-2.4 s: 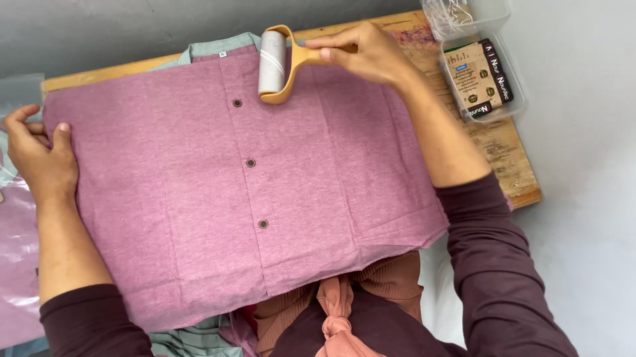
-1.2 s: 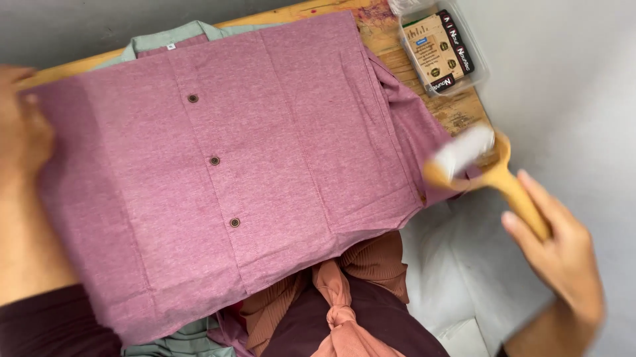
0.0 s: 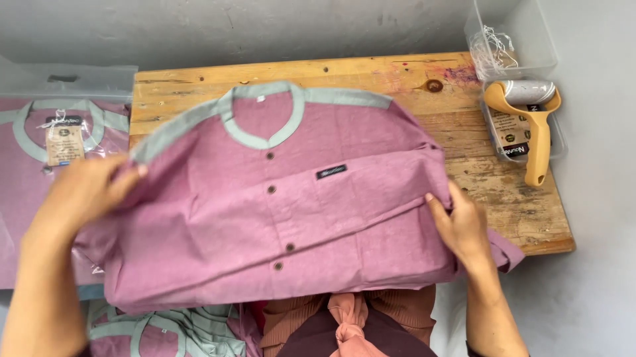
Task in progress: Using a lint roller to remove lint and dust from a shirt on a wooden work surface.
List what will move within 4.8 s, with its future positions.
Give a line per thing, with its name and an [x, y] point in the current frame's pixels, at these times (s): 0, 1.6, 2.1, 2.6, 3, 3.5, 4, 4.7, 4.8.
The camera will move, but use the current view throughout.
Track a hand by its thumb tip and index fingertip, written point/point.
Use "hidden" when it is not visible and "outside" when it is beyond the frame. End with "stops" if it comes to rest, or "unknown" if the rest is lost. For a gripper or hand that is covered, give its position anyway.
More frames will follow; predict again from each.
pink shirt with gray-green trim: [288, 203] [143, 296] [211, 211] [213, 213] [213, 220] stops
yellow lint roller: [532, 114] [532, 114] [532, 114] [532, 114] [523, 94] [247, 139] [289, 164] [302, 127] [234, 126]
right hand: [428, 196]/[434, 183] [372, 259]/[369, 265] [463, 154]/[463, 134] [476, 172]/[487, 155] [519, 123]/[534, 103] [260, 146]/[256, 130] [304, 170]/[298, 153] [317, 133]/[307, 116] [248, 127]/[240, 118]

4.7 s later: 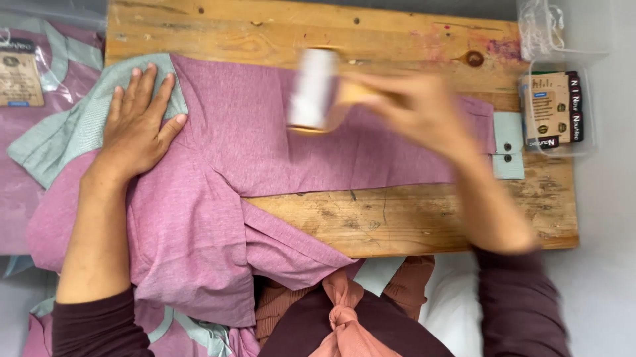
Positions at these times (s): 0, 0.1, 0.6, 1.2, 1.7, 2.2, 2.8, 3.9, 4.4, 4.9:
pink shirt with gray-green trim: [209, 188] [214, 186] [217, 182] [220, 178] [215, 177] [214, 179] [214, 181] [207, 189] [208, 192] [210, 197]
yellow lint roller: [336, 91] [252, 80] [482, 125] [461, 113] [479, 160] [487, 202] [404, 150] [305, 165] [245, 125] [261, 146]
right hand: [362, 103]/[351, 80] [276, 86]/[264, 71] [505, 135]/[495, 112] [466, 143]/[471, 112] [480, 187]/[490, 158] [486, 231]/[495, 201] [407, 180]/[411, 148] [322, 199]/[305, 163] [273, 153]/[242, 123] [293, 160]/[270, 153]

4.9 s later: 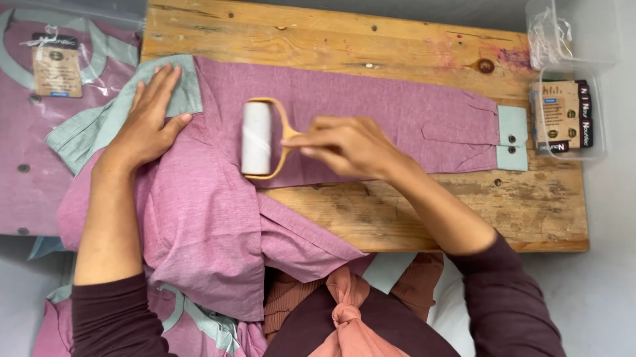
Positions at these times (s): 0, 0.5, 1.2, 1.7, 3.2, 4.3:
pink shirt with gray-green trim: [229, 188] [230, 180] [233, 180] [230, 180] [219, 172] [408, 245]
yellow lint roller: [281, 139] [515, 147] [454, 105] [366, 114] [601, 123] [606, 139]
left hand: [189, 116]/[179, 68] [191, 114]/[181, 69] [190, 118]/[180, 71] [189, 118]/[179, 72] [131, 80]/[128, 80] [283, 216]/[276, 161]
right hand: [312, 152]/[290, 145] [530, 154]/[513, 143] [464, 115]/[454, 108] [370, 125]/[353, 117] [591, 144]/[604, 121] [516, 281]/[525, 246]

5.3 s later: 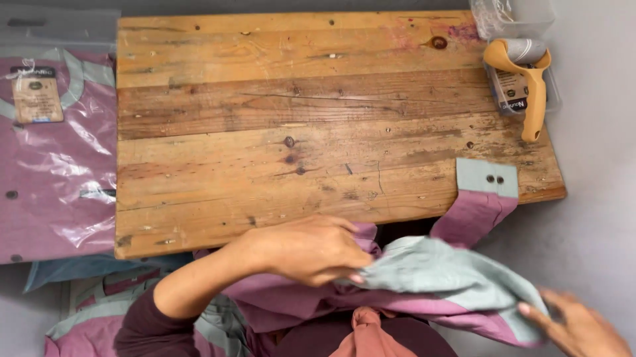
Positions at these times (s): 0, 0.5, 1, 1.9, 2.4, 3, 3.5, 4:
pink shirt with gray-green trim: [407, 283] [415, 264] [414, 167] [426, 162] [430, 159] [394, 170] [405, 168] [405, 180]
yellow lint roller: [527, 71] [527, 71] [527, 71] [527, 71] [527, 71] [394, 19] [254, 114] [327, 115]
left hand: [357, 275]/[344, 267] [334, 257]/[333, 249] [182, 161]/[171, 142] [250, 128]/[229, 92] [295, 166]/[292, 122] [123, 126]/[102, 138] [110, 120]/[101, 131] [105, 117]/[95, 131]
right hand: [522, 303]/[528, 285] [614, 221]/[613, 233] [606, 52]/[635, 44] [433, 170]/[438, 153] [456, 181]/[442, 178] [405, 63]/[417, 41] [291, 143]/[283, 131] [353, 135]/[348, 127]

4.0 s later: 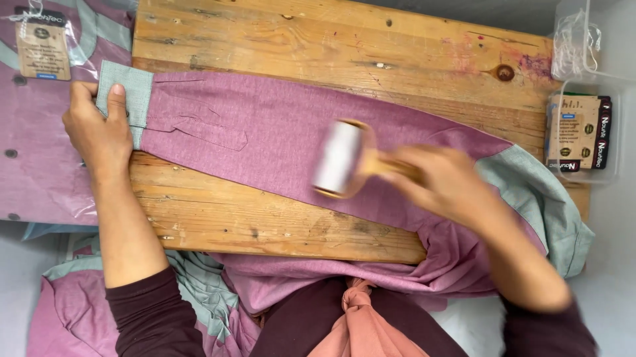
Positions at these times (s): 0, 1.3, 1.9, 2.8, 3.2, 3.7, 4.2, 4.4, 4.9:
pink shirt with gray-green trim: [422, 213] [413, 208] [422, 217] [415, 215] [419, 203] [415, 210] [409, 214] [406, 218] [415, 221]
yellow lint roller: [363, 162] [300, 99] [325, 148] [325, 159] [276, 151] [390, 133] [392, 121] [513, 162] [410, 199]
left hand: [116, 84]/[104, 98] [112, 82]/[96, 92] [108, 80]/[95, 91] [100, 78]/[87, 88] [102, 80]/[90, 90] [103, 77]/[89, 88] [91, 78]/[77, 88] [90, 77]/[75, 81] [92, 80]/[77, 91]
right hand: [384, 176]/[381, 162] [316, 111]/[305, 92] [343, 162]/[327, 140] [335, 167]/[318, 147] [294, 165]/[280, 138] [411, 145]/[396, 123] [411, 138]/[399, 118] [534, 177]/[524, 153] [434, 216]/[417, 193]

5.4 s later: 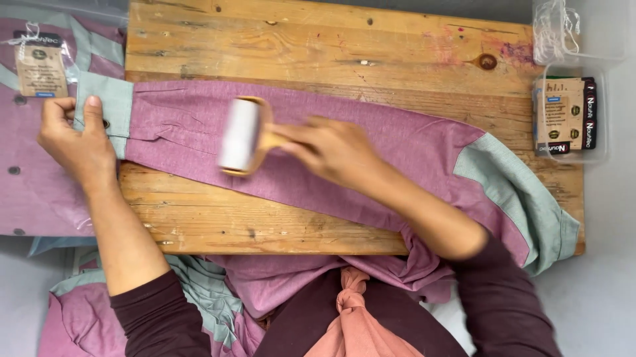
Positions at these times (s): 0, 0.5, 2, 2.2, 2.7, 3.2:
pink shirt with gray-green trim: [412, 208] [408, 211] [405, 206] [403, 218] [403, 222] [386, 219]
yellow lint roller: [263, 137] [404, 142] [257, 159] [329, 176] [333, 164] [447, 161]
right hand: [284, 145]/[270, 129] [435, 153]/[422, 131] [293, 177]/[271, 154] [360, 191]/[340, 168] [360, 179]/[340, 159] [480, 176]/[460, 152]

